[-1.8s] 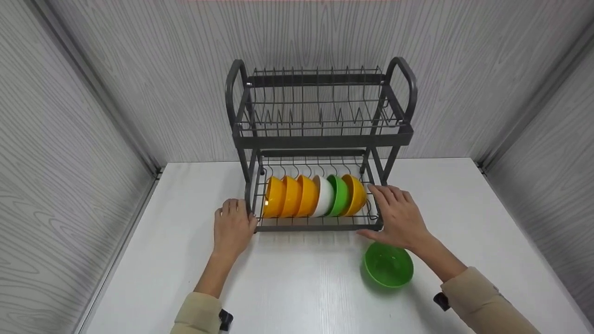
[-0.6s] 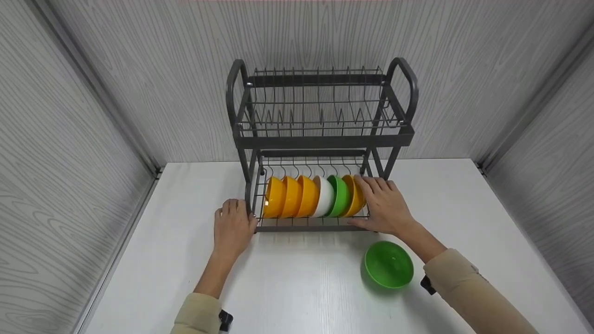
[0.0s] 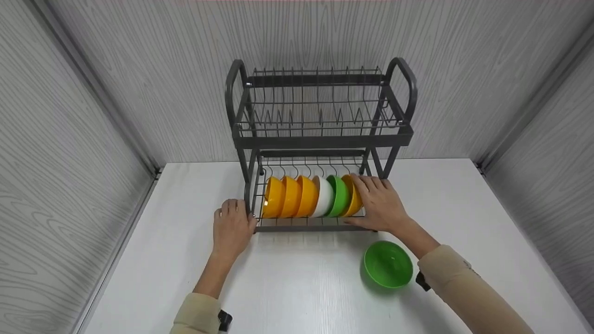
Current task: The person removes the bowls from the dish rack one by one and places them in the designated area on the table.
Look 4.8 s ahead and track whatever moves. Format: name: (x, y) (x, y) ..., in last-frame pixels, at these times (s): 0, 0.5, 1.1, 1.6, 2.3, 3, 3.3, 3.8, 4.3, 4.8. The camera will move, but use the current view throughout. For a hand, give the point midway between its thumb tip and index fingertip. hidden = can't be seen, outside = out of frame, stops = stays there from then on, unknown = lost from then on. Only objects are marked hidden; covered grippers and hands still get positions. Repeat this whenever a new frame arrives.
right hand: (343, 193) (342, 192) (342, 192) (343, 192) (342, 192) (344, 191) (346, 191) (347, 190) (350, 188) (354, 187)

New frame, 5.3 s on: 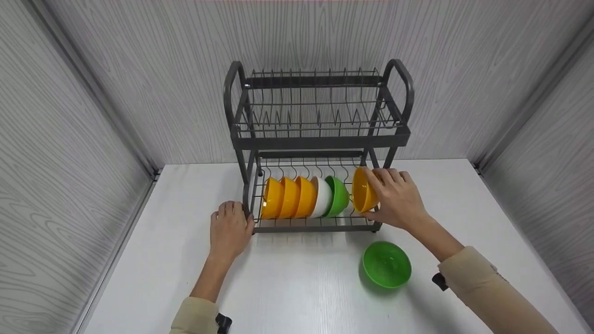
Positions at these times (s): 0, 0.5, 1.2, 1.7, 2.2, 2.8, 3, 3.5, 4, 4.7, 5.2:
orange-yellow plastic bowl: (365, 190) (365, 194) (368, 201) (365, 212) (359, 221) (348, 235) (346, 238) (343, 242) (341, 244) (342, 247) (342, 250)
left hand: (242, 207) (244, 209) (248, 213) (269, 221) (293, 232) (316, 247) (320, 250) (324, 251) (324, 257) (321, 259) (321, 262)
right hand: (358, 187) (359, 190) (365, 200) (363, 211) (357, 221) (347, 233) (345, 235) (341, 239) (340, 240) (341, 242) (339, 246)

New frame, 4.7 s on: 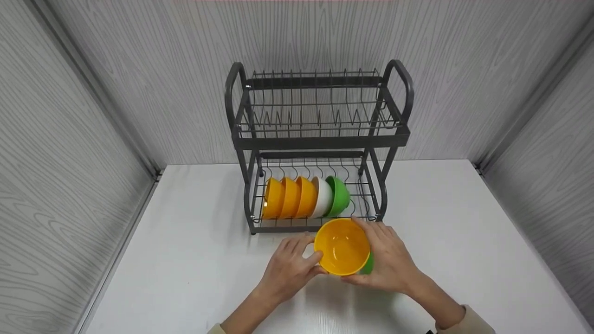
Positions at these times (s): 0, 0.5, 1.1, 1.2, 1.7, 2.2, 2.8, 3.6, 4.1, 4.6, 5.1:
orange-yellow plastic bowl: (343, 247) (342, 250) (342, 254) (342, 255) (341, 255) (341, 257) (340, 261) (338, 264) stops
left hand: (321, 259) (321, 261) (321, 264) (321, 265) (321, 264) (318, 259) (293, 243) (273, 228) (269, 225) stops
right hand: (342, 242) (339, 246) (332, 250) (331, 250) (331, 249) (330, 251) (329, 255) (328, 259) stops

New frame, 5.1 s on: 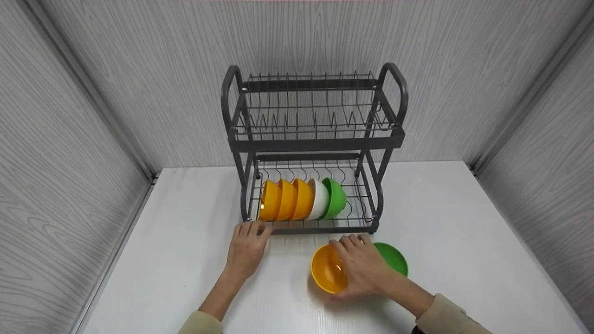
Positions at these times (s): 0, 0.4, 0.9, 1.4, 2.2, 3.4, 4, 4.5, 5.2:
right hand: (325, 264) (326, 264) (326, 265) (327, 265) (326, 264) (328, 246) (331, 228) (333, 213) (332, 202)

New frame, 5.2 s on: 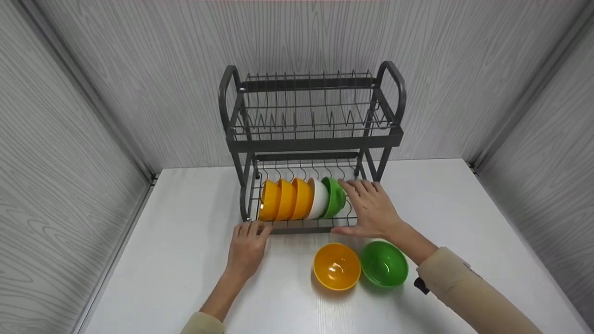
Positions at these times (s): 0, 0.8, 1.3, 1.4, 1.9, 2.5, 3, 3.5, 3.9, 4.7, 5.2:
right hand: (331, 201) (328, 195) (325, 194) stops

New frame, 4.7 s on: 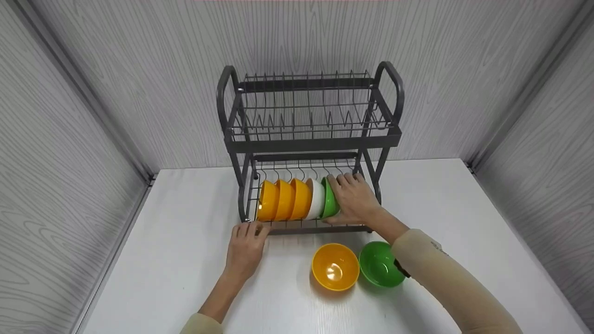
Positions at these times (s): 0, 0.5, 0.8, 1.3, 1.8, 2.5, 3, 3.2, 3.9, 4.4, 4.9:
green plastic bowl: (330, 198) (331, 198) (332, 197) (333, 197) (335, 196) (342, 196) (343, 197) (344, 197) (346, 201) (348, 204) (349, 207)
right hand: (322, 194) (322, 193) (323, 193) (325, 193) (328, 192) (334, 193) (336, 193) (336, 194) (338, 198) (342, 200) (343, 203)

